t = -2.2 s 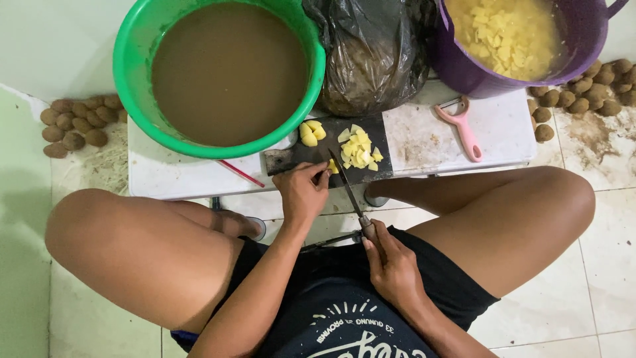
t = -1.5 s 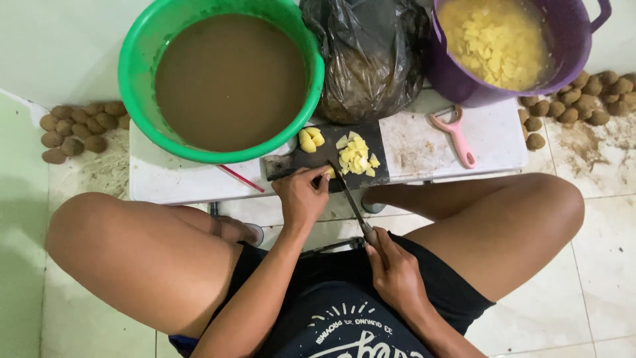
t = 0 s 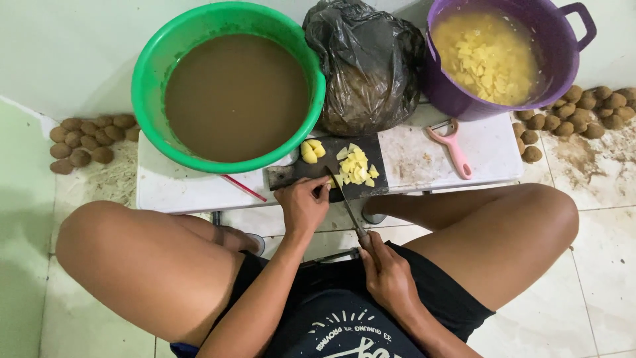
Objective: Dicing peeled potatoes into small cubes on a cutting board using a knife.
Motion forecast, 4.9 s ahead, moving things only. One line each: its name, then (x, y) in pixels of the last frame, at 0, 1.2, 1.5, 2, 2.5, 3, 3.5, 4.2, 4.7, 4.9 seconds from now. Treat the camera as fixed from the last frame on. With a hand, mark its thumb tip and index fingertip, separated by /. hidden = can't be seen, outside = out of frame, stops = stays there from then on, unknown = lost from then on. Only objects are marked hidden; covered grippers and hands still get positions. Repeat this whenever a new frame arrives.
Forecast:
kitchen knife: (356, 223) (354, 223) (355, 225) (364, 225) (358, 227) (356, 226) (355, 224) (393, 219) (413, 224) (417, 216)
left hand: (326, 189)/(328, 181) (326, 188)/(325, 181) (326, 187)/(328, 180) (326, 187)/(328, 180) (326, 186)/(326, 181) (326, 186)/(325, 179) (326, 185)/(327, 180) (388, 208)/(379, 188) (384, 184)/(374, 171) (344, 183)/(342, 157)
right hand: (363, 254)/(367, 233) (361, 255)/(366, 232) (363, 258)/(366, 237) (374, 263)/(380, 239) (369, 263)/(373, 241) (367, 262)/(372, 237) (363, 259)/(366, 238) (402, 246)/(407, 223) (429, 256)/(432, 236) (428, 255)/(439, 231)

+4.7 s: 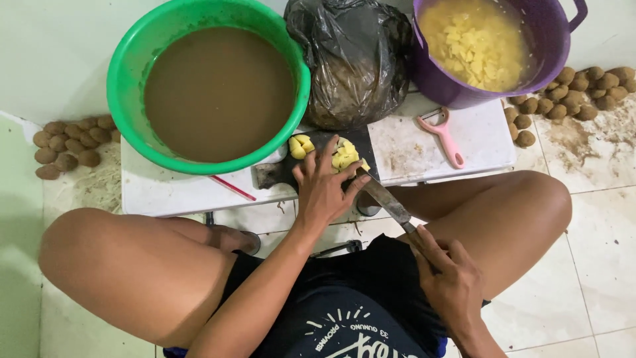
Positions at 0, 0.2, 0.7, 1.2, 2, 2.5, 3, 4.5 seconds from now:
kitchen knife: (401, 217) (404, 209) (344, 224) (343, 223) (338, 218) (348, 226) (342, 223) (404, 209)
left hand: (370, 178)/(360, 164) (330, 178)/(326, 152) (310, 184)/(308, 172) (308, 181)/(308, 176) (307, 183)/(307, 174) (309, 180)/(310, 176) (307, 181)/(307, 177) (312, 179)/(304, 161)
right hand: (418, 250)/(420, 229) (417, 248)/(427, 224) (356, 259)/(360, 235) (355, 257)/(359, 233) (347, 250)/(352, 227) (360, 261)/(366, 237) (352, 257)/(355, 232) (419, 246)/(430, 219)

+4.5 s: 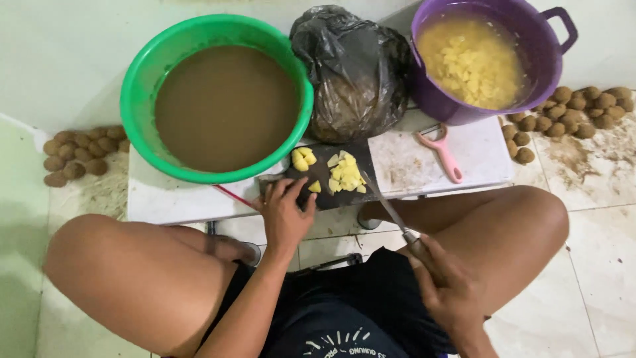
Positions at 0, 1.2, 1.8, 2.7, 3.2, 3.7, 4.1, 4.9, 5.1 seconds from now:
kitchen knife: (401, 227) (339, 236) (340, 229) (335, 232) (352, 238) (387, 228) (402, 225) (341, 236) (341, 236)
peeled potato wedge: (315, 187) (312, 190) (311, 187) (310, 188) (312, 188) (322, 187) (331, 185) (310, 188) (310, 188)
left hand: (314, 197)/(306, 180) (309, 196)/(309, 190) (307, 194)/(307, 190) (308, 194)/(306, 190) (308, 194)/(309, 188) (344, 197)/(351, 182) (328, 186)/(331, 180) (308, 195)/(308, 187) (309, 195)/(308, 188)
right hand: (417, 264)/(427, 237) (350, 269)/(355, 244) (350, 263)/(355, 240) (345, 262)/(348, 238) (363, 269)/(368, 245) (401, 262)/(401, 242) (419, 261)/(422, 240) (352, 266)/(354, 240) (353, 267)/(357, 241)

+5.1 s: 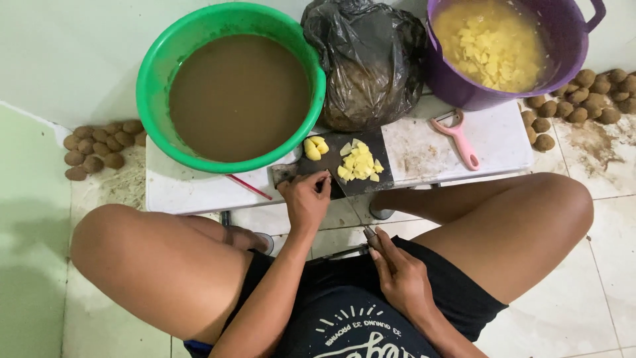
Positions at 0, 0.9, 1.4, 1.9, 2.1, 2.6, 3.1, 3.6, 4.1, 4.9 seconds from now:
kitchen knife: (363, 224) (361, 222) (367, 227) (365, 223) (362, 223) (358, 219) (362, 223) (361, 222) (373, 229) (408, 207)
left hand: (328, 182)/(328, 175) (327, 183)/(325, 178) (328, 180)/(327, 179) (326, 180)/(324, 174) (326, 177)/(325, 175) (321, 179)/(317, 166) (323, 179)/(321, 174) (324, 178)/(322, 172) (327, 176)/(329, 167) (379, 185)/(382, 168)
right hand: (375, 256)/(379, 230) (373, 254)/(375, 228) (378, 258)/(383, 233) (378, 256)/(381, 231) (375, 256)/(378, 230) (372, 252)/(375, 228) (376, 254)/(375, 232) (374, 252)/(376, 227) (384, 263)/(389, 236) (428, 241)/(425, 219)

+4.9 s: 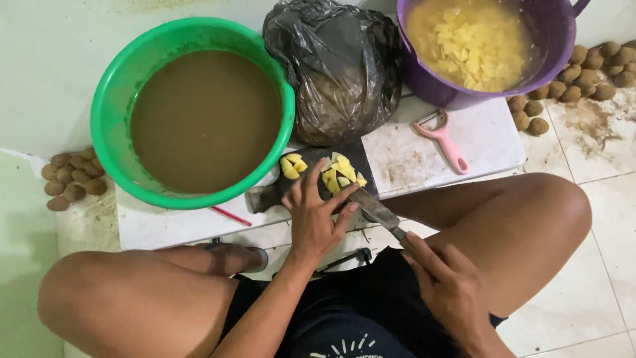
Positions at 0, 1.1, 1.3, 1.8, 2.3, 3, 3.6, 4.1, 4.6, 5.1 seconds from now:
kitchen knife: (390, 224) (372, 236) (370, 235) (343, 241) (338, 237) (349, 243) (336, 238) (341, 237) (338, 241) (336, 237)
peeled potato wedge: (289, 169) (287, 183) (293, 187) (303, 192) stops
left hand: (357, 203)/(359, 184) (292, 190)/(282, 184) (296, 196)/(289, 186) (300, 204)/(293, 192) (299, 203)/(296, 192) (300, 202)/(298, 193) (297, 204)/(294, 194) stops
right hand: (413, 259)/(408, 236) (394, 268)/(398, 240) (388, 270)/(395, 242) (358, 273)/(360, 242) (354, 271)/(353, 243) (364, 277)/(368, 248) (354, 272)/(352, 246) (360, 269)/(360, 243) (356, 275)/(353, 248) (354, 272)/(352, 245)

